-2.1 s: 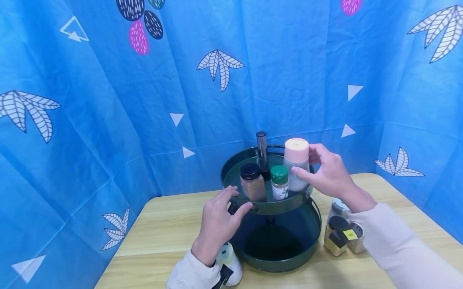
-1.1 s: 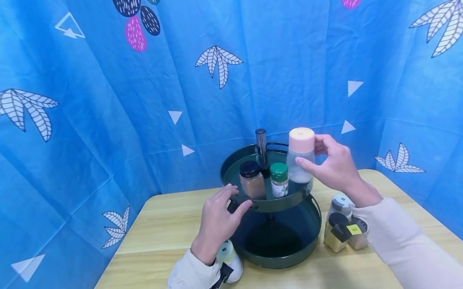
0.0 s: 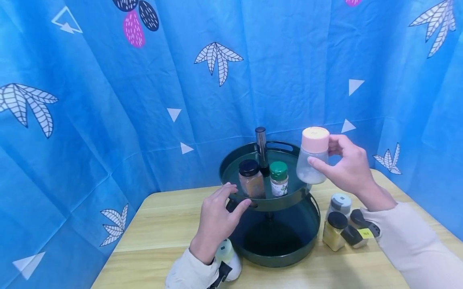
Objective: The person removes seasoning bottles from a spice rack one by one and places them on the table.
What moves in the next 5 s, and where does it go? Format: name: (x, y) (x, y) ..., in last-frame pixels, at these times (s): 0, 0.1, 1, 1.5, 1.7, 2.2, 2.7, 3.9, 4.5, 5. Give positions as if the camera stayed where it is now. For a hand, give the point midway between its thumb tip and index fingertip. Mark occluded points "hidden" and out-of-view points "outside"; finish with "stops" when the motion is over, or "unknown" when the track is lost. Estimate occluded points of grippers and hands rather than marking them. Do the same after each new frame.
frosted seasoning bottle with pink cap: (313, 155) (316, 156) (329, 157) (336, 161) (337, 162) (341, 167) (345, 169) (356, 179) (360, 182) (362, 184)
right hand: (316, 149) (318, 150) (333, 152) (340, 155) (342, 156) (346, 160) (350, 163) (360, 171) (365, 175) (367, 174)

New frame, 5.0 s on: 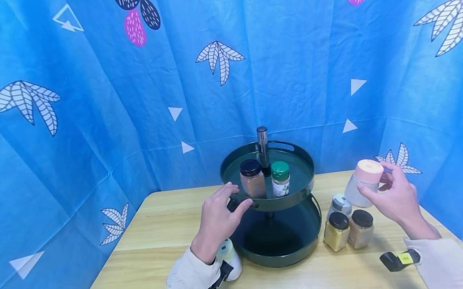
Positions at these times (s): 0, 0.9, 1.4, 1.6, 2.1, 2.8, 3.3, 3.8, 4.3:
frosted seasoning bottle with pink cap: (364, 184) (369, 185) (371, 188) (371, 190) (372, 192) (370, 198) (368, 201) (366, 203) (364, 206)
right hand: (369, 174) (374, 177) (377, 181) (376, 183) (373, 183) (370, 189) (367, 192) (366, 195) (364, 199)

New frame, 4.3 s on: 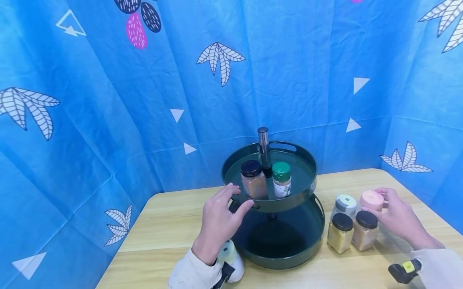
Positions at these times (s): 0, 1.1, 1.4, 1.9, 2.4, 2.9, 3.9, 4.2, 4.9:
left hand: (244, 196) (244, 195) (244, 195) (244, 195) (248, 182) (255, 179) (253, 174) stops
right hand: (369, 200) (368, 177) (333, 179) (288, 198) stops

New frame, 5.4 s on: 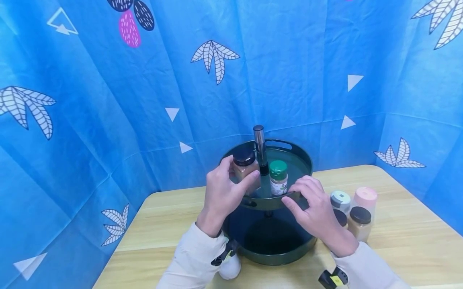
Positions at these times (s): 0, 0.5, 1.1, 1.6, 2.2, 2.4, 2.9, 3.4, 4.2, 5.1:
black-lidded jar of brown spice: (247, 169) (245, 166) (236, 165) (229, 167) (221, 170) (220, 171) (212, 176) (205, 178) (200, 185) (198, 191)
left hand: (246, 166) (243, 163) (235, 162) (228, 163) (221, 167) (219, 168) (211, 173) (204, 176) (198, 183) (196, 189)

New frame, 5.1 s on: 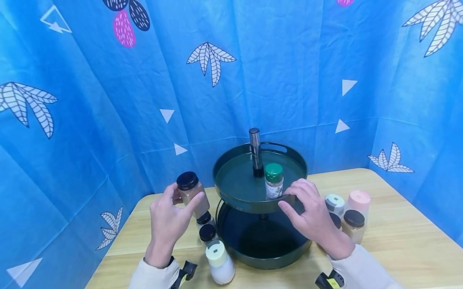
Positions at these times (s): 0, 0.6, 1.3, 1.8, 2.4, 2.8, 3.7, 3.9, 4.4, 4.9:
black-lidded jar of brown spice: (192, 193) (193, 198) (191, 204) (191, 208) (190, 213) (188, 216) (185, 221) (185, 222) (185, 224) (186, 226)
left hand: (190, 192) (190, 196) (188, 202) (187, 206) (186, 209) (183, 213) (180, 217) (180, 219) (181, 222) (182, 225)

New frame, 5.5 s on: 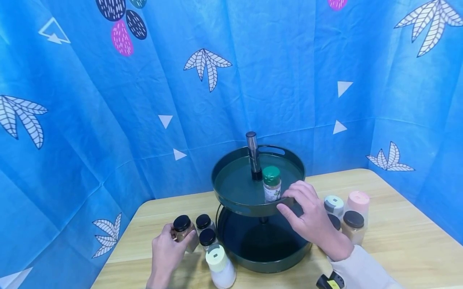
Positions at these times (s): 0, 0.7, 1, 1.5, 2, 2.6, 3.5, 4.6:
black-lidded jar of brown spice: (186, 233) (188, 236) (188, 237) (190, 238) (191, 240) stops
left hand: (182, 231) (184, 235) (185, 236) (187, 238) (188, 239) (188, 242) (177, 236) (241, 215)
right hand: (279, 203) (279, 202) (279, 202) (279, 202) (278, 202) (279, 203) (279, 201) (268, 188)

